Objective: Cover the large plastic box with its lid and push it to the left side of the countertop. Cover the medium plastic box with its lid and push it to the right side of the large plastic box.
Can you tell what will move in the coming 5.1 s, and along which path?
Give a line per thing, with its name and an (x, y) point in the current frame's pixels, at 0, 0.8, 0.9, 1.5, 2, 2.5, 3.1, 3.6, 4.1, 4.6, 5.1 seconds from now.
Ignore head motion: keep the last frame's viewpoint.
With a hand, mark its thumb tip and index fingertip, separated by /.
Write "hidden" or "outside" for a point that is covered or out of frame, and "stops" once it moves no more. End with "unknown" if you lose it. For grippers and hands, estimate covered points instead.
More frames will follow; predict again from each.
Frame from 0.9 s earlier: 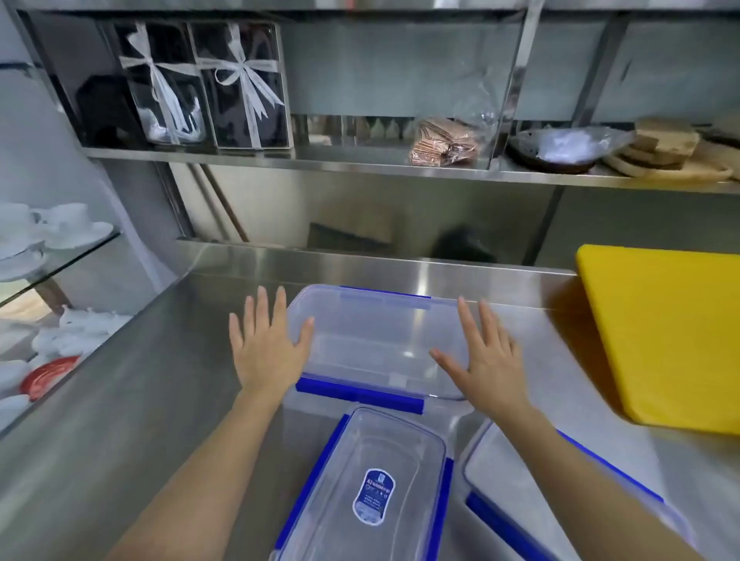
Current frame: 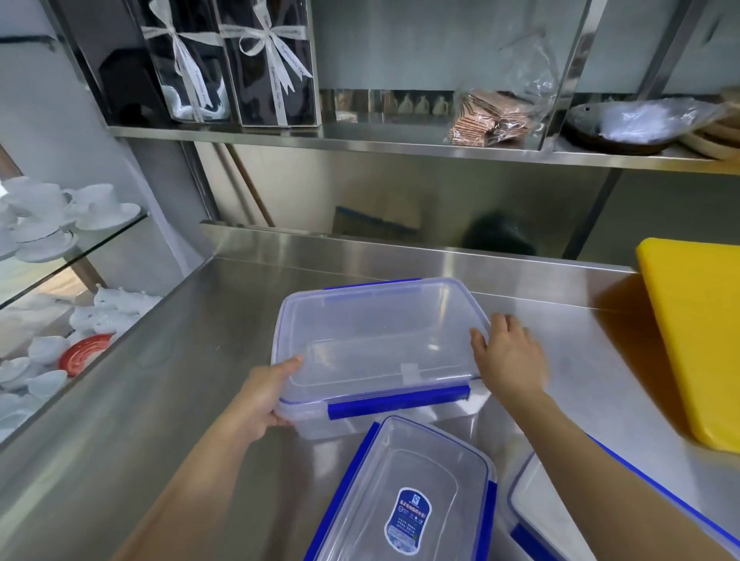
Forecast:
large clear plastic box with blue-clip lid: (379, 350) (360, 333) (361, 334) (354, 322) (348, 311) (344, 304) stops
clear plastic box with blue clips and blue label: (405, 509) (405, 509) (405, 509) (405, 509) (405, 509) (405, 509) (405, 509) (425, 530) (432, 535) (457, 414) (478, 337)
left hand: (304, 357)/(307, 372) (312, 363)/(310, 389) (267, 316)/(266, 329) (317, 378)/(292, 328) (318, 369)/(290, 315) (315, 356)/(275, 308) (377, 437)/(356, 417) (392, 477)/(379, 478) outside/(388, 456) (440, 483)/(426, 409) (450, 374)/(452, 334)
right hand: (477, 326)/(493, 317) (404, 339)/(426, 325) (396, 347)/(423, 331) (382, 373)/(389, 324) (383, 386)/(390, 308) (377, 370)/(393, 309) (444, 462)/(469, 428) (452, 477)/(473, 441) outside/(467, 481) (493, 479)/(497, 424) (492, 386)/(511, 347)

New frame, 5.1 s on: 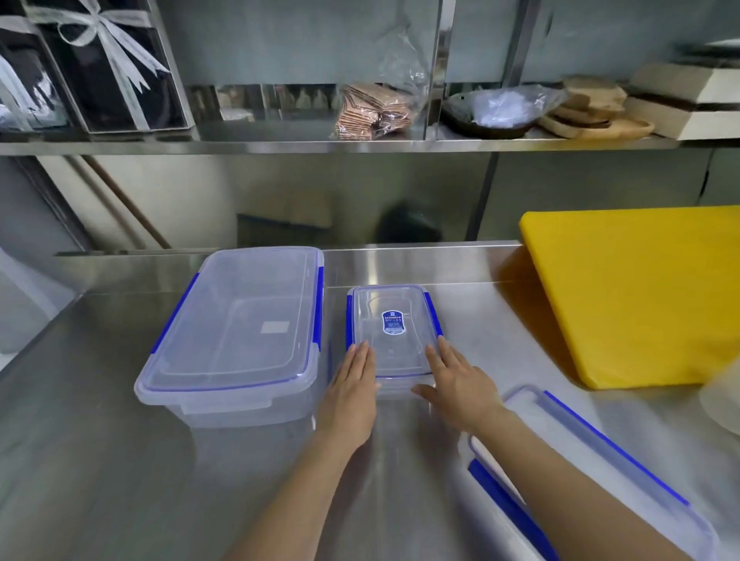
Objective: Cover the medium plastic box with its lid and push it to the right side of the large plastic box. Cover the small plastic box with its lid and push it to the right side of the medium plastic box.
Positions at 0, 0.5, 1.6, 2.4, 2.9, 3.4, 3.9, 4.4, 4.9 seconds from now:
clear plastic box with blue clips and blue label: (393, 333) (388, 300) stops
small plain clear plastic box with blue clips: (590, 486) (590, 486) (532, 452) (511, 392) (482, 311) (488, 300) (460, 298) (511, 299) (511, 299)
left hand: (371, 376)/(367, 335) (367, 338)/(366, 301) (499, 465)/(491, 458) (562, 476)/(519, 377) (504, 348)/(483, 304) (502, 336)/(482, 296) (459, 317)/(432, 283) (388, 314)/(354, 297) (330, 279)/(305, 262)
right hand: (411, 379)/(425, 336) (401, 338)/(415, 304) (582, 422)/(594, 418) (585, 469)/(554, 362) (520, 343)/(516, 294) (517, 328)/(517, 286) (479, 319)/(480, 280) (413, 337)/(411, 302) (359, 324)/(362, 299)

